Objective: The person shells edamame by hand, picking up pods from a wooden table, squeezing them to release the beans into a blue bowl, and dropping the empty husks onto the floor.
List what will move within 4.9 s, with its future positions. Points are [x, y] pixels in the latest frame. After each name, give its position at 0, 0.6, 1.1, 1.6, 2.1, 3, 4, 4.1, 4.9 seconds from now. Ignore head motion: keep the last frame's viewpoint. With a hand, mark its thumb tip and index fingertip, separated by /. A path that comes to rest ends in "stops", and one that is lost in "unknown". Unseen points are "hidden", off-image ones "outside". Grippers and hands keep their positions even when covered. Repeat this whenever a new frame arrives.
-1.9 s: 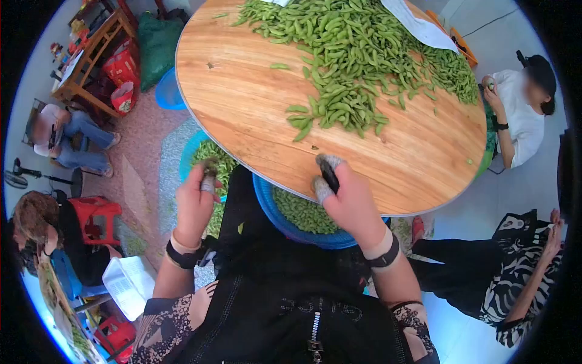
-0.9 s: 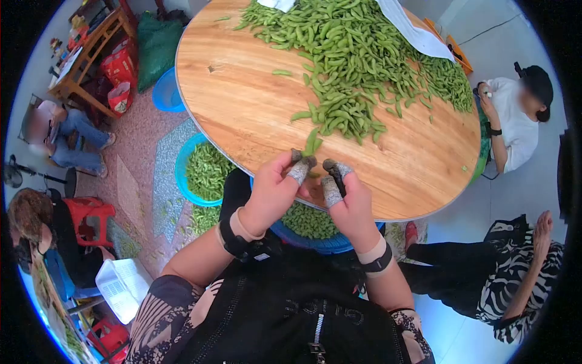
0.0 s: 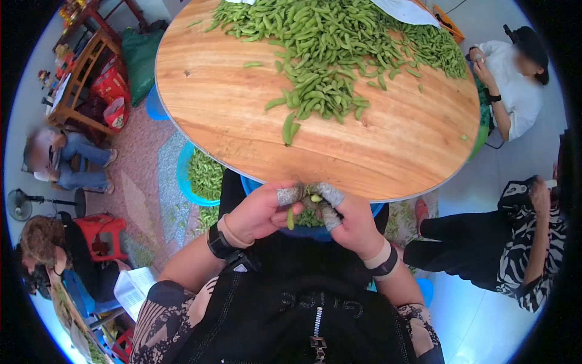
small black shelling tool: [329, 207] [342, 202] [342, 203] [336, 201] [328, 207] [327, 212] [309, 216] [310, 205] [328, 152]
green edamame pod: [312, 197] [299, 197] [315, 220] [319, 190] [314, 204] [306, 226] [287, 225] [253, 201] hidden
green edamame pod: [295, 131] [295, 131] [295, 131] [295, 131] [295, 131] [295, 131] [295, 131] [295, 131] [318, 154]
left hand: [298, 188]/[304, 196] [297, 194]/[305, 179] [305, 228]/[319, 229] [304, 208]/[304, 202] [297, 220]/[297, 208] [295, 235]/[302, 240] [275, 233]/[283, 236] [237, 211]/[241, 209] [284, 183]/[289, 168]
right hand: [323, 206]/[315, 180] [321, 210]/[324, 193] [329, 210]/[324, 194] [331, 215]/[321, 192] [324, 216]/[311, 200] [313, 228]/[313, 220] [295, 224]/[297, 210] [300, 210]/[304, 196] [316, 164]/[323, 152]

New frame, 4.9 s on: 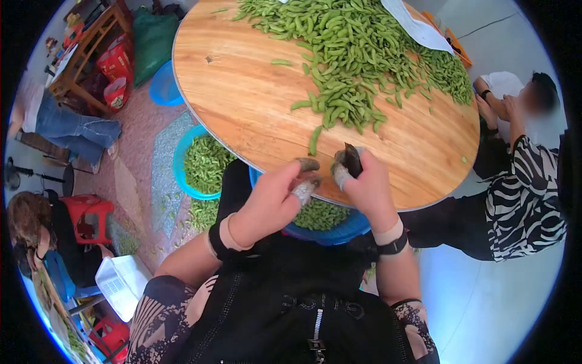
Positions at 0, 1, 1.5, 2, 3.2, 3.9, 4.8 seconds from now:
small black shelling tool: [352, 160] [348, 203] [350, 203] [352, 208] [351, 154] [361, 159] [340, 194]
green edamame pod: [340, 160] [339, 205] [336, 195] [337, 205] hidden hidden hidden
green edamame pod: [314, 140] [314, 140] [314, 140] [314, 140] [314, 140] [316, 145] [318, 202]
left hand: [312, 185]/[317, 171] [321, 206]/[330, 197] [326, 206]/[327, 207] [327, 210]/[330, 214] [286, 166]/[289, 147] [310, 171]/[311, 162] [309, 218]/[314, 208]
right hand: [339, 170]/[346, 159] [345, 213]/[331, 192] [350, 217]/[342, 188] [348, 218]/[337, 199] [342, 157]/[347, 147] [352, 162]/[354, 151] [328, 202]/[324, 198]

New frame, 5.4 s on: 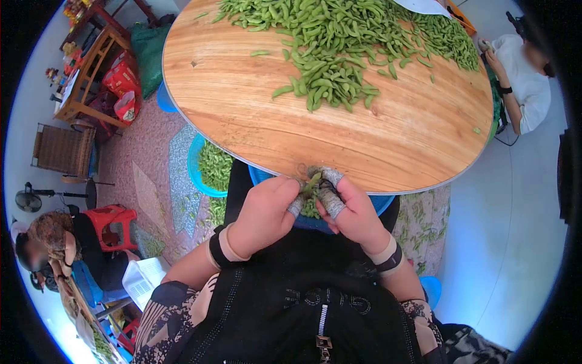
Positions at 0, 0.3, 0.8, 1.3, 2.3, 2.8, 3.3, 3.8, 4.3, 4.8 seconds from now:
small black shelling tool: [329, 187] [332, 198] [334, 195] [343, 202] [329, 208] [334, 212] [327, 208] [331, 209] [343, 206] [343, 193]
green edamame pod: [312, 183] [319, 195] [323, 190] [328, 203] [309, 206] [305, 214] [259, 198] hidden hidden hidden
green edamame pod: [282, 90] [282, 90] [282, 90] [282, 90] [282, 90] [282, 90] [282, 90] [282, 90] [295, 121] [324, 186]
left hand: [296, 200]/[294, 196] [305, 211]/[318, 203] [308, 203]/[307, 195] [305, 216]/[319, 218] [291, 217]/[300, 203] [294, 216]/[294, 199] [263, 201]/[268, 182] [260, 123]/[259, 111] [275, 126]/[280, 120] [311, 201]/[318, 193]
right hand: [323, 199]/[312, 182] [328, 204]/[313, 192] [330, 205]/[320, 197] [320, 215]/[333, 187] [317, 217]/[325, 207] [323, 218]/[328, 208] [312, 212]/[315, 198] [322, 216]/[326, 206] [338, 213]/[330, 195] [338, 204]/[331, 180]

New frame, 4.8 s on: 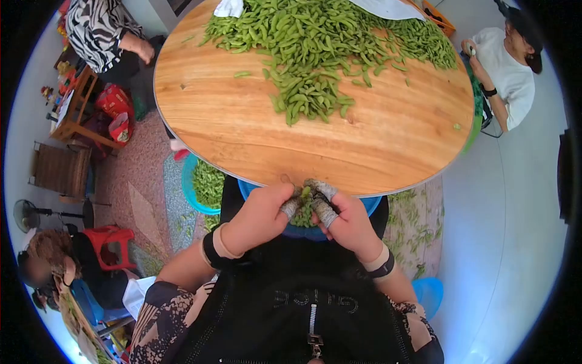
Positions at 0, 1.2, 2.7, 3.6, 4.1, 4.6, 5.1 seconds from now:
small black shelling tool: [322, 197] hidden hidden [329, 131] [351, 177] [331, 185] [329, 197]
green edamame pod: [305, 193] [306, 215] [319, 230] hidden hidden hidden hidden
green edamame pod: hidden hidden hidden [323, 129] [324, 178] [317, 177] [317, 194]
left hand: [293, 207]/[299, 199] [293, 222]/[292, 213] [309, 240]/[309, 234] [238, 196]/[238, 188] [308, 186]/[312, 192] [298, 198]/[302, 189] [305, 213]/[312, 208]
right hand: [318, 208]/[310, 186] [313, 219]/[306, 215] [316, 224]/[317, 229] [327, 135]/[331, 125] [335, 185]/[333, 170] [330, 198]/[320, 174] [326, 206]/[310, 194]

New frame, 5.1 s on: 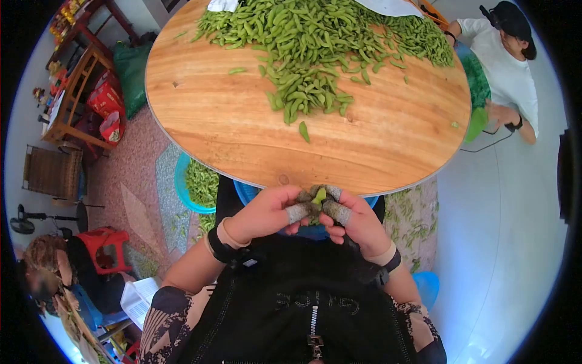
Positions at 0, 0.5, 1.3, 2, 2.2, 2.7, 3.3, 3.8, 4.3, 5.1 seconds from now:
small black shelling tool: [331, 198] [330, 200] [335, 207] [322, 211] [332, 206] [326, 205] [330, 212] [314, 197] [314, 147] [319, 199]
green edamame pod: [319, 196] [317, 195] [314, 211] [292, 185] [300, 189] [311, 197] [311, 207] [272, 188] hidden hidden
green edamame pod: [304, 132] [304, 132] [304, 132] [304, 132] [304, 132] [304, 132] [304, 132] [304, 132] [301, 143] [300, 191]
left hand: [307, 215]/[313, 210] [300, 211]/[302, 202] [303, 216]/[312, 209] [298, 201]/[306, 190] [294, 202]/[305, 197] [290, 215]/[300, 206] [304, 205]/[311, 209] [267, 204]/[278, 197] [202, 187]/[197, 168] [284, 207]/[294, 201]
right hand: [328, 208]/[312, 196] [328, 212]/[315, 198] [323, 217]/[319, 203] [312, 217]/[311, 202] [321, 215]/[321, 195] [325, 219]/[312, 199] [319, 219]/[319, 195] [305, 206]/[306, 195] [309, 155]/[315, 146] [319, 206]/[302, 184]

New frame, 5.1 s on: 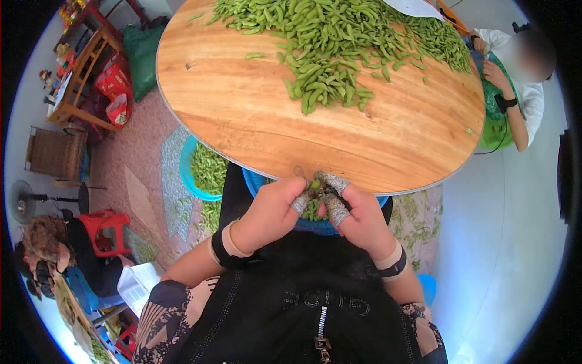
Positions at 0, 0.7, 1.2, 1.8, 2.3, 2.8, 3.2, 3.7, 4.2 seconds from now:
small black shelling tool: [335, 195] [371, 205] [356, 215] [339, 208] [368, 89] [347, 69] [360, 114] [388, 155] [351, 207]
green edamame pod: [316, 185] [350, 209] [335, 225] hidden hidden hidden hidden hidden hidden
bunch of edamame pods: hidden [325, 88] [325, 88] [325, 88] [325, 88] [327, 94] [341, 133] [335, 130] [335, 130]
green edamame pod: hidden hidden hidden hidden hidden hidden hidden [365, 153] [340, 190]
left hand: [297, 201]/[308, 195] [347, 204]/[345, 220] [332, 219]/[328, 230] [282, 220]/[281, 216] [294, 242]/[296, 237] [305, 75]/[292, 56] [329, 138]/[324, 99] [347, 156]/[351, 159] [332, 208]/[338, 210]
right hand: [335, 202]/[319, 178] [357, 214]/[354, 197] [342, 228]/[349, 216] [336, 217]/[334, 203] [361, 95]/[369, 93] [345, 79]/[346, 65] [363, 126]/[364, 109] [367, 161]/[372, 134] [345, 216]/[337, 190]

